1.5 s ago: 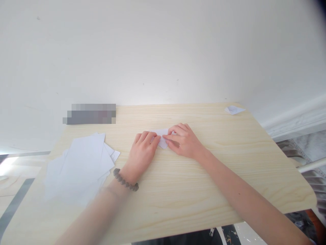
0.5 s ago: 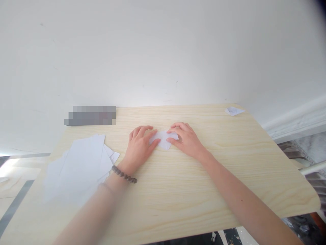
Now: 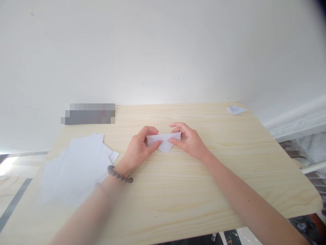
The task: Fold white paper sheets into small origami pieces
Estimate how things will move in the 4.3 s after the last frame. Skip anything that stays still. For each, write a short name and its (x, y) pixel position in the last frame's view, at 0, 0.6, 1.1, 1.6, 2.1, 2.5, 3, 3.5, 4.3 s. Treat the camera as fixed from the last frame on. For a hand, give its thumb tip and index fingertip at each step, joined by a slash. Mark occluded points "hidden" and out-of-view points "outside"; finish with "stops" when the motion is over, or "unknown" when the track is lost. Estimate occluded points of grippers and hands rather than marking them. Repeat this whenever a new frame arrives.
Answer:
left hand: (160, 142)/(157, 135) (160, 141)/(156, 134) (156, 145)/(159, 129) (160, 143)/(161, 143) (158, 142)/(159, 142) (159, 142)/(160, 141) (155, 146)/(163, 142) (157, 145)/(161, 145) (158, 144)/(159, 144)
right hand: (171, 141)/(170, 127) (168, 141)/(172, 145) (172, 139)/(172, 140) (171, 144)/(178, 148) (178, 144)/(169, 143) (175, 142)/(174, 147) (175, 140)/(178, 148) (173, 145)/(175, 151) (179, 147)/(170, 148)

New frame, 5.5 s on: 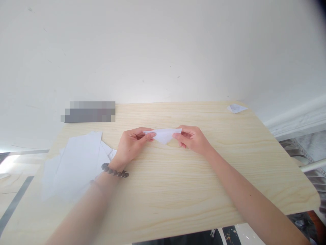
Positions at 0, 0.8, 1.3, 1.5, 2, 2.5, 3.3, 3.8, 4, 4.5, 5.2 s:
right hand: (175, 136)/(173, 137) (176, 138)/(170, 134) (178, 135)/(173, 136) (176, 136)/(172, 136) (176, 133)/(169, 128) (176, 132)/(168, 130) (177, 133)/(165, 130) (174, 135)/(165, 133) (164, 138)/(165, 134) (174, 135)/(167, 126) (176, 137)/(169, 130)

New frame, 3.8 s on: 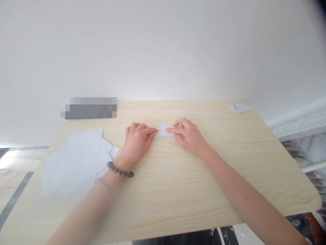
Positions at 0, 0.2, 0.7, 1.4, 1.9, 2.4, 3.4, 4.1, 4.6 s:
folded white paper: (163, 131) (163, 131) (165, 131) (165, 131) (164, 131) (164, 134) (175, 125) (165, 129) (165, 129)
left hand: (155, 134)/(158, 132) (155, 134)/(158, 132) (155, 134)/(158, 132) (154, 133)/(158, 131) (159, 137)/(162, 135) (160, 138)/(162, 137) (150, 131)/(154, 130) (155, 134)/(159, 131) (160, 137)/(159, 124)
right hand: (176, 134)/(166, 131) (166, 136)/(167, 132) (176, 134)/(169, 124) (177, 136)/(171, 128) (171, 140)/(167, 134) (170, 137)/(167, 137) (183, 127)/(182, 129) (178, 132)/(172, 133) (178, 132)/(172, 135)

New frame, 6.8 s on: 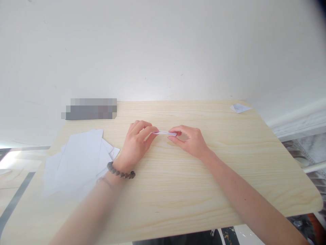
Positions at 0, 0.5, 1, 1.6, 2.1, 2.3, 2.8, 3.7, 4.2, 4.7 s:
folded white paper: (164, 133) (163, 126) (161, 131) (165, 132) (166, 129) (165, 127) (164, 129) (165, 134) (155, 148) (153, 150)
left hand: (157, 134)/(158, 132) (154, 133)/(159, 128) (161, 137)/(161, 132) (162, 139)/(166, 136) (160, 138)/(165, 134) (153, 134)/(162, 130) (155, 134)/(159, 126) (163, 137)/(163, 135) (164, 138)/(165, 141) (163, 138)/(163, 144)
right hand: (171, 139)/(170, 134) (175, 134)/(173, 127) (176, 133)/(174, 128) (171, 136)/(167, 133) (174, 133)/(171, 134) (176, 130)/(171, 131) (175, 133)/(170, 131) (171, 137)/(169, 133) (174, 140)/(167, 138) (174, 143)/(166, 143)

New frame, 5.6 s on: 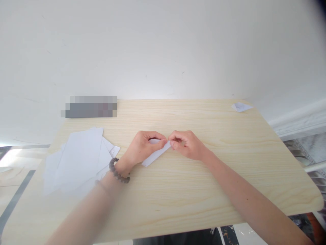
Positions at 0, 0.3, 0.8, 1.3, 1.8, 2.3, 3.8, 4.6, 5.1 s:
folded white paper: (156, 152) (155, 150) (155, 151) (156, 152) (156, 152) (156, 153) (170, 133) (171, 134) (174, 136)
left hand: (168, 142)/(167, 145) (165, 139)/(163, 142) (166, 141)/(164, 144) (167, 142)/(165, 145) (167, 142)/(165, 145) (167, 142)/(166, 145) (161, 134)/(157, 133) (163, 135)/(164, 131) (164, 138)/(163, 137)
right hand: (172, 144)/(172, 148) (177, 143)/(173, 148) (176, 144)/(173, 148) (175, 145)/(174, 148) (173, 146)/(173, 148) (172, 146)/(173, 149) (176, 137)/(174, 134) (175, 137)/(173, 136) (175, 138)/(172, 137)

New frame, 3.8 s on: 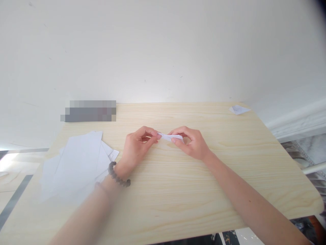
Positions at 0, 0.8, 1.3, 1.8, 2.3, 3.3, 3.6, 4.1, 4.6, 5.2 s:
left hand: (160, 137)/(156, 137) (162, 139)/(162, 135) (163, 142)/(162, 141) (161, 139)/(157, 134) (162, 140)/(163, 138) (162, 142)/(161, 143) (160, 141)/(159, 138) (161, 141)/(163, 140) (162, 143)/(161, 142) (161, 141)/(163, 140)

